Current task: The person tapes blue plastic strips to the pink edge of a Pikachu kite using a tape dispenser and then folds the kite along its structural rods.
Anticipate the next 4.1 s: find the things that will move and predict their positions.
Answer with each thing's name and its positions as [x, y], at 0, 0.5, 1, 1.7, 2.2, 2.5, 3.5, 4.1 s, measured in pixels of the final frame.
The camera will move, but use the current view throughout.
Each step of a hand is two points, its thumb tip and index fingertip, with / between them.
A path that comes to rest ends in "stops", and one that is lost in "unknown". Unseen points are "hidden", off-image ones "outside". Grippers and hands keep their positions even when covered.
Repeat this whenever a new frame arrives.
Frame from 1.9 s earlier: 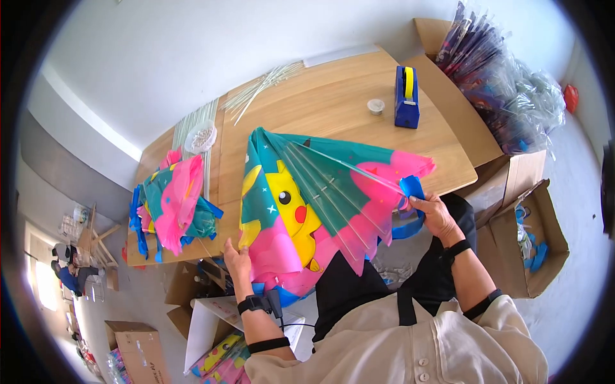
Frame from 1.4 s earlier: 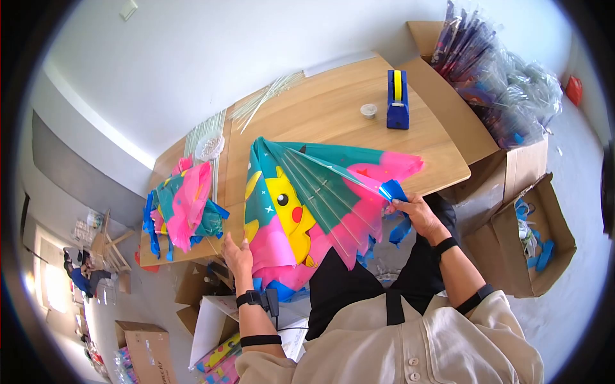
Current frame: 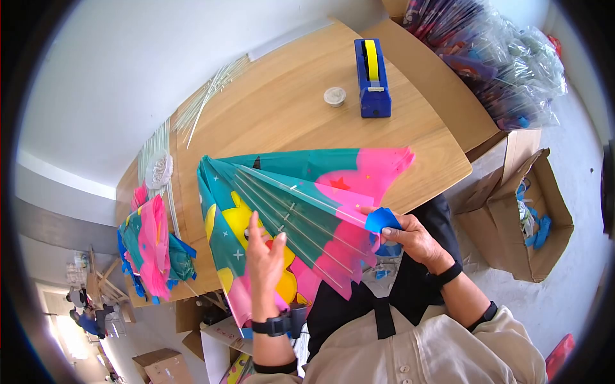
bunch of blue plastic strips: [382, 222] [383, 217] [366, 244] [351, 256] [406, 216] [418, 199] [415, 181] [402, 173]
left hand: [282, 237]/[252, 215] [284, 229]/[276, 222] [281, 247]/[275, 240] [314, 241]/[300, 227] [258, 287]/[234, 264] [239, 283]/[215, 257] [402, 177]/[398, 183] [389, 165]/[387, 163]
right hand: [381, 232]/[368, 224] [383, 225]/[380, 238] [367, 254]/[367, 262] [353, 267]/[353, 277] [408, 228]/[406, 243] [418, 209]/[417, 224] [416, 184]/[408, 195] [416, 187]/[408, 172]

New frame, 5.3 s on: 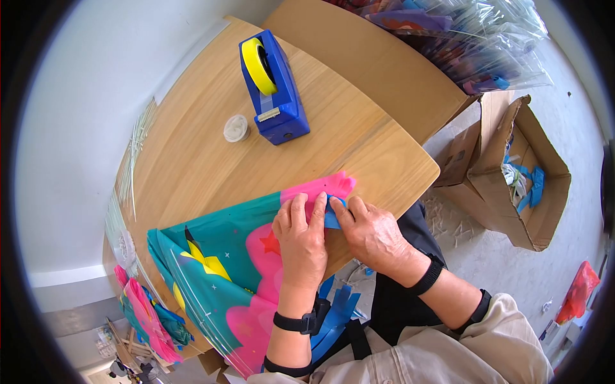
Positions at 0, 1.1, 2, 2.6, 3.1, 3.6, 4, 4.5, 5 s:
piece of clear tape: hidden hidden [267, 104] [267, 120] [273, 125] [289, 141] [314, 194] [323, 194] [325, 196]
left hand: [318, 222]/[324, 197] [307, 229]/[312, 201] [264, 104]/[263, 109] [263, 123]/[261, 128] [268, 125]/[273, 131] [288, 135]/[289, 141] [313, 197]/[317, 191] [315, 189]/[329, 178] [318, 188]/[331, 175]

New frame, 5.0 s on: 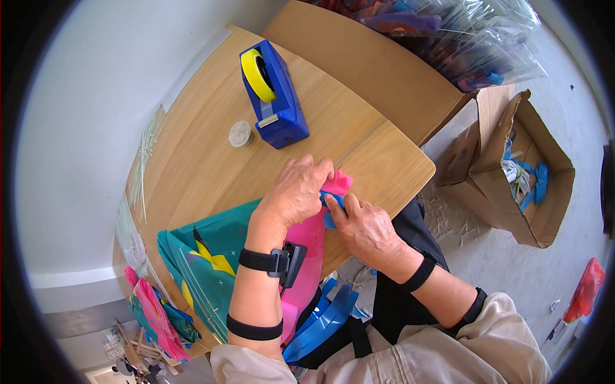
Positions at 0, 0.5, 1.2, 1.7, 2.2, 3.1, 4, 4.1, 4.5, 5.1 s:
teal and pink Pikachu kite stack: [231, 259] [231, 259] [262, 275] [240, 265] stops
bunch of blue plastic strips: [331, 206] [331, 207] [338, 242] [358, 226] [349, 225] [350, 204] [340, 231] [339, 224] [335, 204] [336, 207]
left hand: [316, 188]/[327, 176] [318, 189]/[301, 166] [291, 224]/[296, 198] [310, 298]/[304, 296] [333, 227]/[328, 236] [230, 154]/[231, 134] [334, 221]/[325, 227] [323, 213]/[311, 214] [316, 222]/[311, 208] [331, 225]/[328, 201]
right hand: [346, 226]/[335, 195] [349, 226]/[340, 198] [359, 256]/[345, 246] [354, 231]/[348, 248] [349, 226]/[342, 240] [348, 211]/[342, 216] [355, 233]/[344, 228] [357, 227]/[344, 220] [355, 215]/[346, 203] [354, 215]/[339, 201]

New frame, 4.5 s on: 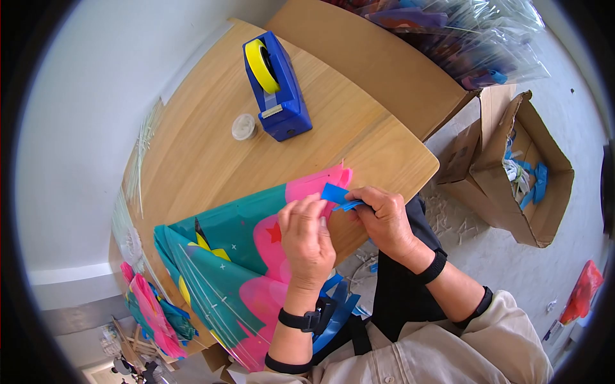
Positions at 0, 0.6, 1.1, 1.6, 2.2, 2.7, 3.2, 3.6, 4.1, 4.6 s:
piece of clear tape: hidden hidden hidden hidden hidden hidden [265, 100] [265, 109] [275, 125] [305, 174]
left hand: [319, 216]/[315, 201] [334, 219]/[332, 194] [334, 218]/[330, 195] [276, 185]/[270, 159] [265, 104]/[266, 111] [268, 99]/[264, 94] [263, 105]/[247, 98] [258, 112]/[241, 107] [272, 127]/[270, 130] [306, 172]/[305, 148]
right hand: [359, 210]/[351, 197] [358, 209]/[343, 195] [346, 214]/[339, 187] [345, 212]/[341, 189] [346, 211]/[341, 187] [344, 210]/[342, 189] [345, 211]/[342, 189] [345, 212]/[341, 187] [347, 213]/[339, 187] [346, 212]/[342, 192]

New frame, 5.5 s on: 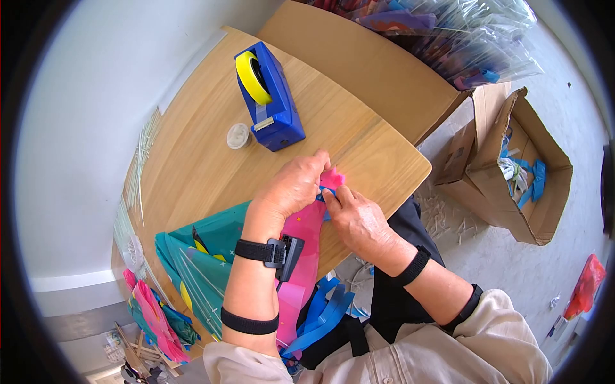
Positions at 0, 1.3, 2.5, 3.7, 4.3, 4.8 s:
teal and pink Pikachu kite stack: [229, 259] [253, 276] [245, 273] stops
bunch of blue plastic strips: [324, 200] [327, 238] [341, 228] stops
left hand: [314, 183]/[323, 167] [288, 218]/[293, 178] [342, 217]/[340, 225] [331, 224]/[326, 238] [334, 223]/[328, 235] [328, 222]/[326, 236]
right hand: [338, 216]/[334, 196] [350, 249]/[338, 244] [343, 235]/[336, 246] [345, 231]/[338, 243] [346, 231]/[337, 239] [346, 232]/[339, 235]

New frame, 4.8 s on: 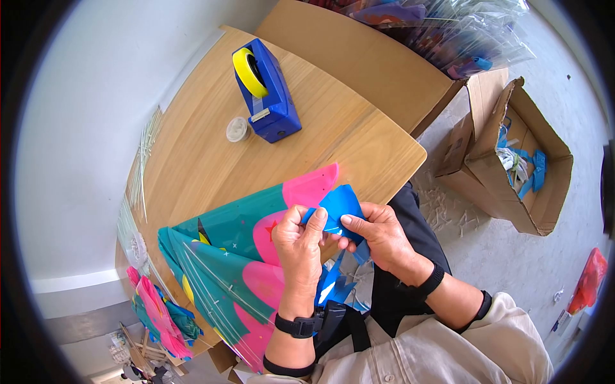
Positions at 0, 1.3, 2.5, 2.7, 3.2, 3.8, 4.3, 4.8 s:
bunch of blue plastic strips: [338, 209] [331, 197] [324, 198] [324, 196] [324, 198] [323, 199] [319, 204] [312, 210]
left hand: [323, 207]/[322, 221] [319, 216]/[320, 191] [258, 155]/[253, 136] [261, 178]/[256, 160] [281, 262]/[243, 227] [203, 294]/[186, 302] [202, 292]/[188, 292] [196, 292]/[185, 289]
right hand: [341, 216]/[334, 221] [349, 207]/[338, 197] [343, 213]/[333, 188] [344, 213]/[335, 189] [335, 208]/[337, 196] [340, 212]/[329, 193] [335, 216]/[323, 198] [329, 224]/[320, 206]

